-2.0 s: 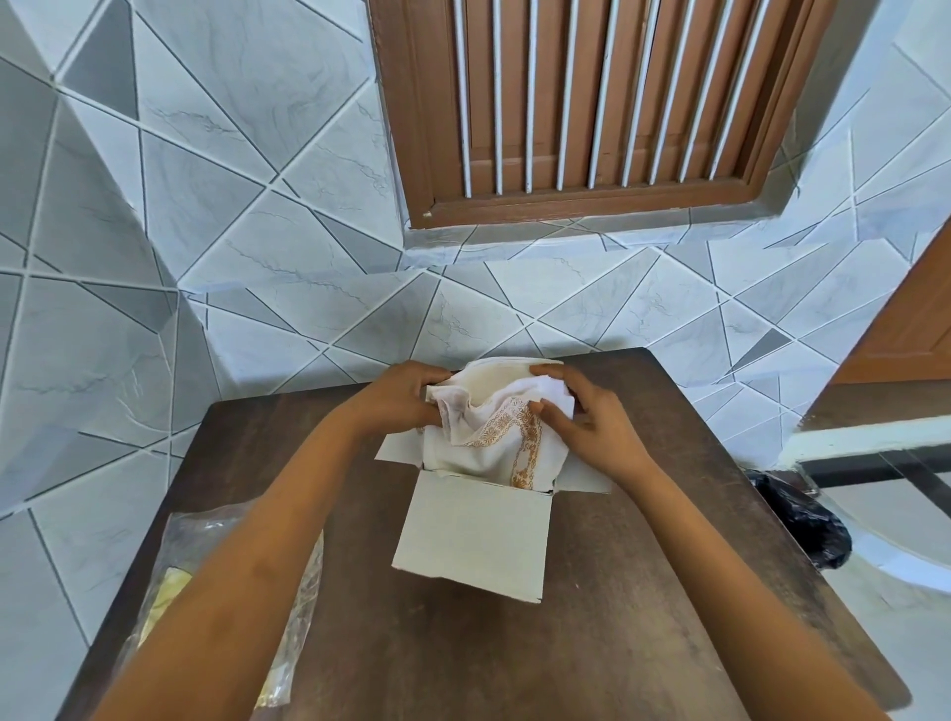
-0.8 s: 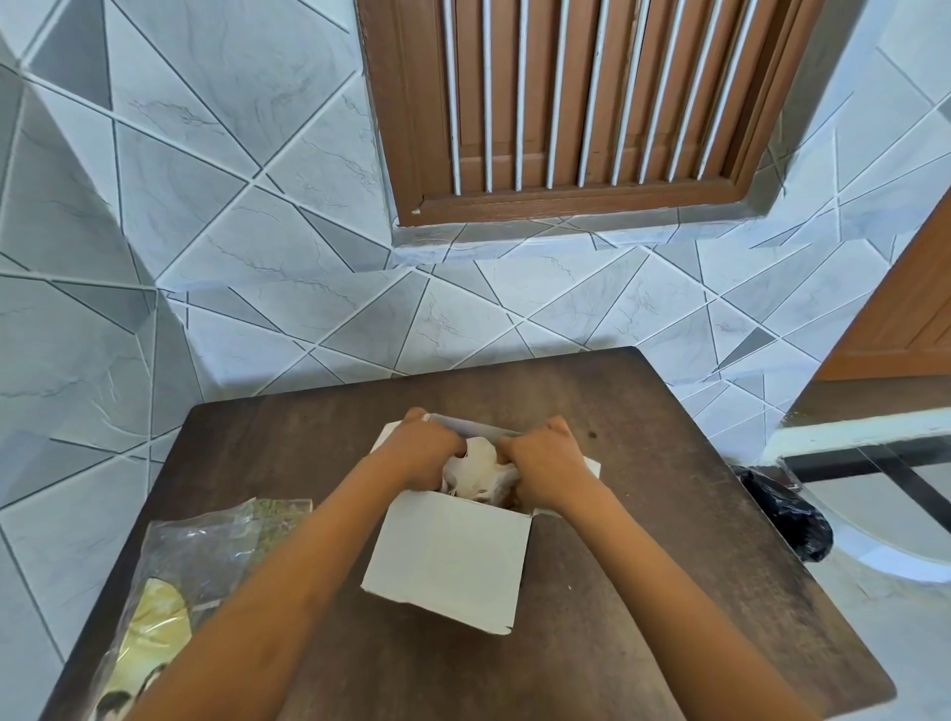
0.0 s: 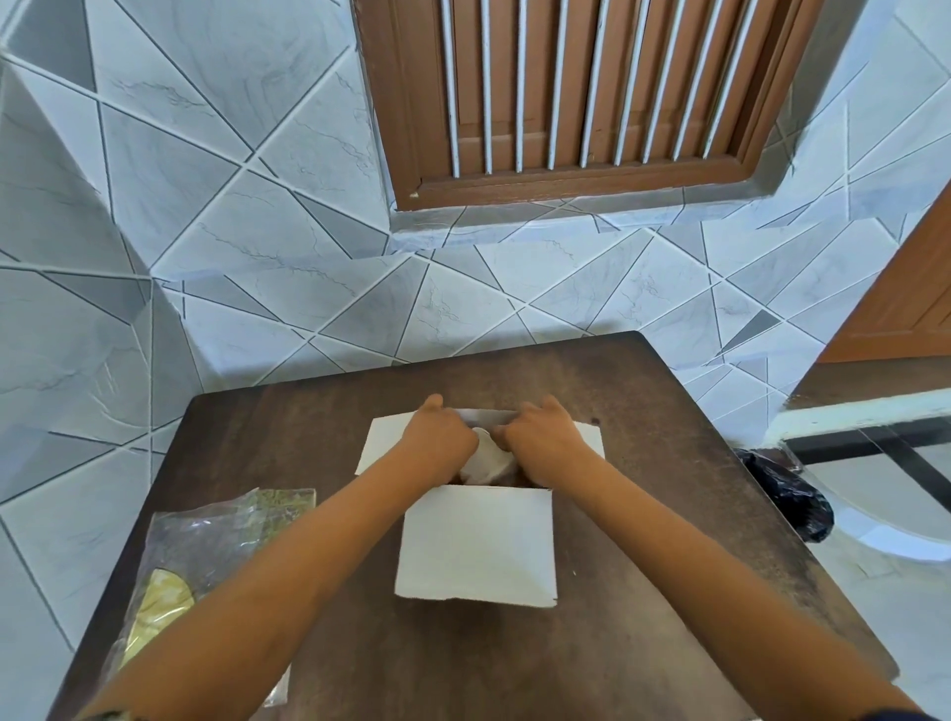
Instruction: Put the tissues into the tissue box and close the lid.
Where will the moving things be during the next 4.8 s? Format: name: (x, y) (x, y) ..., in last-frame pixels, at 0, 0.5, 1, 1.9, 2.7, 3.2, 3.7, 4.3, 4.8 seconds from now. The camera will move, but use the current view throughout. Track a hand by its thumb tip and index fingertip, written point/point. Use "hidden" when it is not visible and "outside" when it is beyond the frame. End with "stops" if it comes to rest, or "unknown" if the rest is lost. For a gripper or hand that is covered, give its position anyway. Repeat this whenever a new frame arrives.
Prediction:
black and orange cardboard box: (480, 494) (505, 492) (501, 489) (499, 487) (466, 456) (442, 446) (447, 445) (461, 491) (478, 485)
left hand: (451, 457)/(455, 448) (463, 475)/(477, 450) (436, 436)/(446, 424) (431, 431)/(429, 441) (443, 484)/(421, 472) (431, 502)/(427, 500) (401, 428)/(381, 397) (411, 514)/(384, 491) (444, 515)/(419, 461)
right hand: (510, 443)/(496, 427) (521, 455)/(494, 420) (531, 436)/(532, 399) (528, 403)/(523, 421) (519, 459)/(528, 441) (514, 476)/(512, 459) (440, 528)/(495, 473) (549, 482)/(582, 456) (538, 453)/(543, 453)

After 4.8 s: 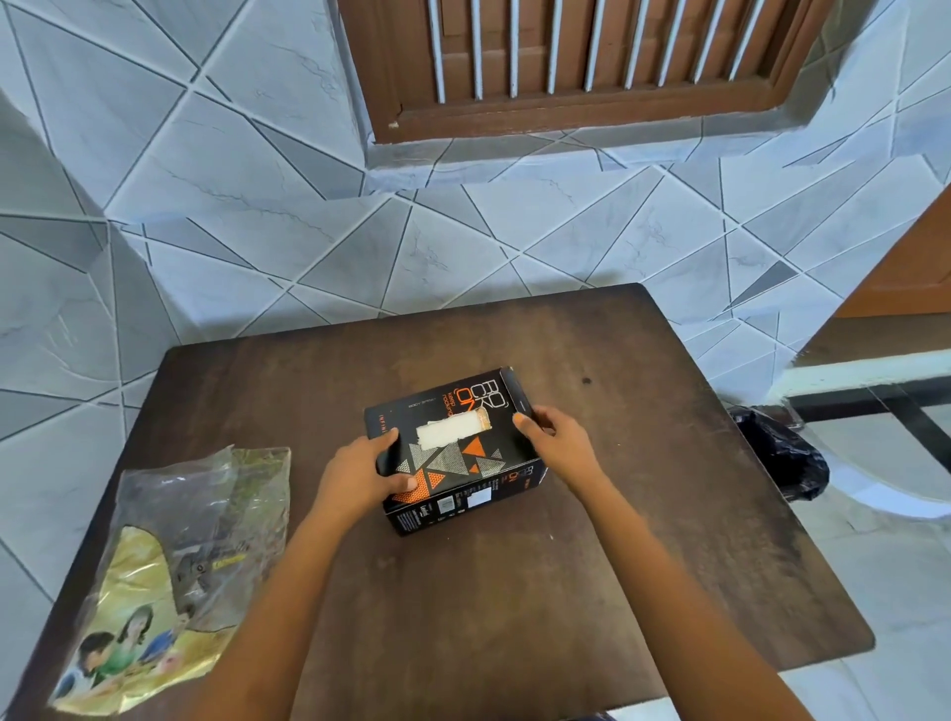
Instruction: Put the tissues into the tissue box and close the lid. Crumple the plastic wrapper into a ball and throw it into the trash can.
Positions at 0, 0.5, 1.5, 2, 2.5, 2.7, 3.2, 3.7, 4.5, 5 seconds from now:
black and orange cardboard box: (456, 447) (456, 446) (450, 413) (433, 344) (433, 340) (440, 336) stops
clear and yellow plastic wrapper: (181, 572) (181, 572) (181, 572) (181, 572) (181, 572) (181, 572) (181, 572) (209, 558) (228, 568) (286, 545)
left hand: (415, 480)/(392, 424) (418, 482)/(390, 428) (408, 448)/(411, 427) (374, 357)/(393, 333) (386, 366)/(386, 334) (384, 406)/(379, 374) (150, 634)/(135, 607) (153, 605)/(110, 576) (208, 552)/(216, 552) (253, 535)/(262, 522)
right hand: (518, 417)/(524, 416) (539, 419)/(539, 402) (501, 423)/(510, 424) (467, 348)/(473, 317) (461, 359)/(467, 323) (458, 394)/(459, 368) (291, 552)/(292, 509) (247, 577)/(253, 519) (183, 642)/(175, 509) (259, 590)/(255, 536)

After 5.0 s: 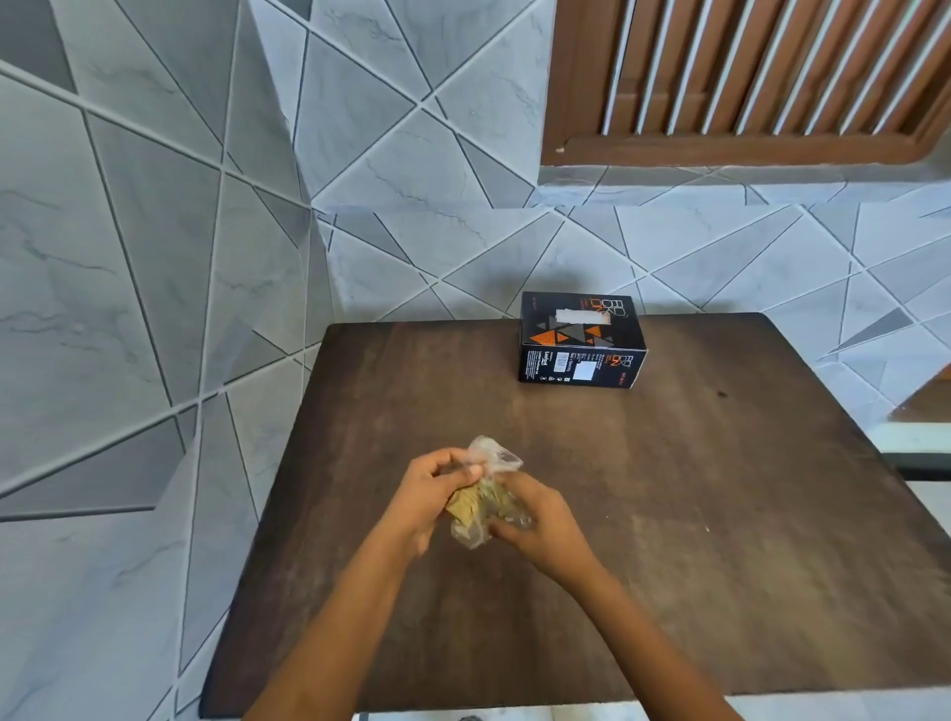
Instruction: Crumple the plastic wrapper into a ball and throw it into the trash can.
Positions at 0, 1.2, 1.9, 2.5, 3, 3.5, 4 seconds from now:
clear and yellow plastic wrapper: (484, 494) (833, 500) outside outside outside (834, 511) (822, 522)
left hand: (482, 473)/(488, 464) (817, 515)/(820, 497) outside outside outside (839, 505)/(833, 507) (826, 519)/(821, 522)
right hand: (482, 522)/(479, 475) (871, 535)/(862, 521) outside outside outside (851, 513)/(839, 514) (834, 518)/(827, 522)

